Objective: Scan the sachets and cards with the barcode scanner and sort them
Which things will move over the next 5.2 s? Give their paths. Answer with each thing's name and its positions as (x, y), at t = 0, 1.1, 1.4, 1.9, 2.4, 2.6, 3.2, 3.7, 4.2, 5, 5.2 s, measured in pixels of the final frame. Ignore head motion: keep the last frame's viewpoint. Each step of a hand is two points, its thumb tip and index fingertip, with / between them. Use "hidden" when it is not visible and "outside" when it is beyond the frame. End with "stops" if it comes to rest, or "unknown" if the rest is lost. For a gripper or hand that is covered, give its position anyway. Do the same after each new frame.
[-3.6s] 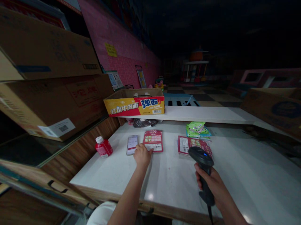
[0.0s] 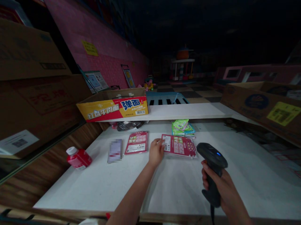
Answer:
black barcode scanner: (213, 164) (193, 165) (186, 167) (183, 167) (171, 168) (163, 166) (159, 164) (162, 167) (198, 165) (210, 165) (208, 164)
red card packet in clear wrap: (137, 142) (137, 143) (138, 145) (139, 147) (136, 138) (137, 140) (136, 141) (135, 141) (147, 136) (177, 148) (178, 146)
left hand: (165, 146)/(165, 141) (145, 153)/(144, 147) (144, 154)/(143, 153) (137, 155)/(128, 150) (134, 149)/(134, 146) (133, 150)/(134, 146) (133, 151)/(134, 147) (132, 151)/(133, 148) (146, 147)/(141, 141) (173, 156)/(172, 148) (177, 161)/(176, 150)
right hand: (202, 165)/(202, 165) (183, 167)/(185, 170) (177, 168)/(179, 171) (173, 170)/(176, 172) (161, 173)/(165, 173) (154, 171)/(159, 170) (151, 168)/(156, 169) (154, 170)/(159, 171) (187, 168)/(190, 169) (199, 165)/(200, 166) (197, 165)/(198, 166)

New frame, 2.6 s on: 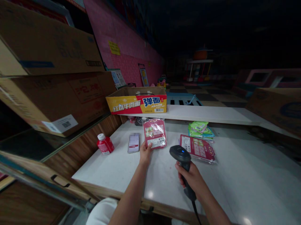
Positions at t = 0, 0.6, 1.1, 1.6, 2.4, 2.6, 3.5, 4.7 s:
black barcode scanner: (183, 161) (179, 159) (183, 161) (224, 165) (237, 167) (234, 166) (227, 167) (215, 167)
red card packet in clear wrap: (155, 134) (155, 134) (155, 134) (167, 131) (198, 146) stops
left hand: (152, 143)/(152, 139) (153, 143)/(152, 140) (152, 143)/(151, 141) (165, 141)/(160, 135) (191, 154)/(190, 147) (194, 159)/(193, 149) (170, 147)/(167, 141) (157, 146)/(147, 140)
right hand: (175, 164)/(178, 164) (171, 161)/(175, 163) (175, 163)/(179, 166) (212, 166)/(212, 168) (224, 166)/(223, 167) (221, 165)/(220, 167) (215, 166)/(215, 168) (203, 167)/(204, 169)

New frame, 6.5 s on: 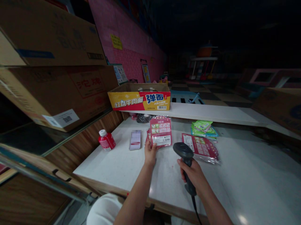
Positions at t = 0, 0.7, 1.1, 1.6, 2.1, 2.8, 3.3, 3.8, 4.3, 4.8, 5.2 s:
black barcode scanner: (185, 158) (215, 165) (246, 169) (243, 169) (240, 169) (227, 169) (218, 169) (186, 162) (182, 158) (195, 163) (236, 167)
red card packet in clear wrap: (161, 132) (165, 128) (193, 143) (202, 143) (203, 143) (201, 146) stops
red card packet in clear wrap: hidden hidden (157, 136) (157, 136) (157, 136) (159, 138) (160, 139) (158, 132) (157, 133) (158, 134) (174, 127)
left hand: (156, 142)/(154, 138) (163, 139)/(158, 135) (177, 131)/(177, 136) (190, 150)/(189, 143) (191, 154)/(191, 143) (164, 147)/(160, 144) (158, 144)/(152, 142) (153, 141)/(151, 142) (152, 141)/(151, 143) (152, 140)/(151, 139) (168, 136)/(164, 130)
right hand: (177, 159)/(181, 163) (205, 165)/(205, 169) (232, 168)/(230, 168) (230, 167)/(228, 169) (227, 167)/(225, 169) (215, 169)/(214, 169) (207, 170)/(205, 171) (179, 163)/(181, 166) (174, 160)/(178, 163) (186, 166)/(188, 169) (223, 166)/(222, 167)

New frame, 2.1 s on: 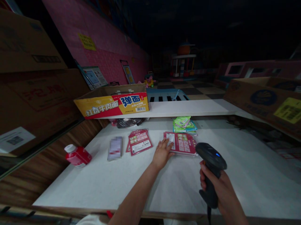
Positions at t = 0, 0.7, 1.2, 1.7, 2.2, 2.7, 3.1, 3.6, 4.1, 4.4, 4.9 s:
black barcode scanner: (212, 164) (200, 166) (192, 169) (163, 166) (160, 163) (172, 166) (207, 164) (219, 165) (214, 164) (215, 164) (208, 166)
red card packet in clear wrap: (140, 141) (141, 143) (142, 144) (137, 138) (136, 139) (136, 141) (149, 131) (174, 144) (181, 142) (182, 142) (178, 145)
left hand: (173, 154)/(173, 143) (146, 152)/(142, 150) (140, 151)/(133, 149) (132, 148)/(132, 150) (131, 149)/(131, 151) (130, 148)/(130, 147) (145, 141)/(142, 136) (162, 133)/(161, 136) (175, 155)/(174, 146) (176, 152)/(176, 144) (150, 149)/(146, 144)
right hand: (200, 165)/(200, 166) (189, 169)/(190, 168) (180, 172)/(182, 172) (155, 170)/(160, 171) (152, 166)/(157, 169) (162, 171)/(167, 173) (194, 166)/(196, 165) (206, 165)/(207, 165) (202, 164)/(203, 164) (203, 164)/(204, 165) (195, 167)/(197, 167)

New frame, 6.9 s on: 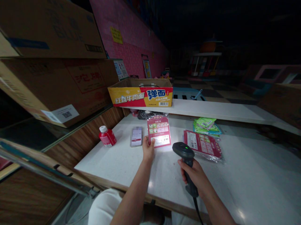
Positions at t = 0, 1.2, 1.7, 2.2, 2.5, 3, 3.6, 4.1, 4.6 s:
black barcode scanner: (186, 158) (270, 176) (267, 175) (253, 170) (240, 160) (236, 148) (240, 163) (245, 167) (228, 164)
red card packet in clear wrap: (159, 131) (198, 142) (200, 141) (203, 139) (202, 140) (204, 140) (202, 141) (197, 141) (168, 124)
left hand: (155, 139)/(152, 138) (183, 129)/(181, 132) (187, 133)/(184, 130) (194, 148)/(196, 143) (190, 151)/(192, 141) (188, 150)/(188, 139) (189, 137)/(182, 133) (184, 138)/(180, 134) (169, 137)/(166, 132)
right hand: (178, 159)/(181, 162) (252, 172)/(249, 172) (251, 169)/(248, 170) (241, 164)/(239, 167) (230, 156)/(230, 160) (227, 143)/(226, 147) (233, 159)/(229, 160) (235, 161)/(232, 163) (219, 162)/(215, 163)

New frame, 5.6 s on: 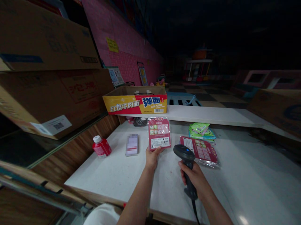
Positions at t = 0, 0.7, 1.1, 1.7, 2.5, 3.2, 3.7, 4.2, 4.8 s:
black barcode scanner: (186, 160) (194, 162) (205, 166) (219, 168) (231, 172) (213, 169) (191, 162) (192, 162) (200, 164)
red card packet in clear wrap: (200, 150) (200, 150) (200, 150) (200, 150) (200, 145) (165, 131) (161, 133) (161, 133) (157, 138)
red card packet in clear wrap: (159, 133) (157, 139) (157, 141) (151, 139) (147, 139) (147, 139) (147, 139) (147, 139) hidden
left hand: (161, 147)/(158, 142) (158, 144)/(157, 145) (162, 152)/(164, 152) (160, 150)/(160, 144) (181, 142)/(177, 138) (164, 145)/(160, 140) (164, 147)/(159, 141) (161, 145)/(159, 142) (155, 142)/(154, 148)
right hand: (178, 161)/(181, 164) (185, 162)/(188, 166) (197, 166)/(198, 169) (211, 167)/(209, 169) (221, 168)/(219, 172) (205, 167)/(204, 170) (184, 163)/(187, 167) (184, 162)/(187, 166) (191, 165)/(193, 170)

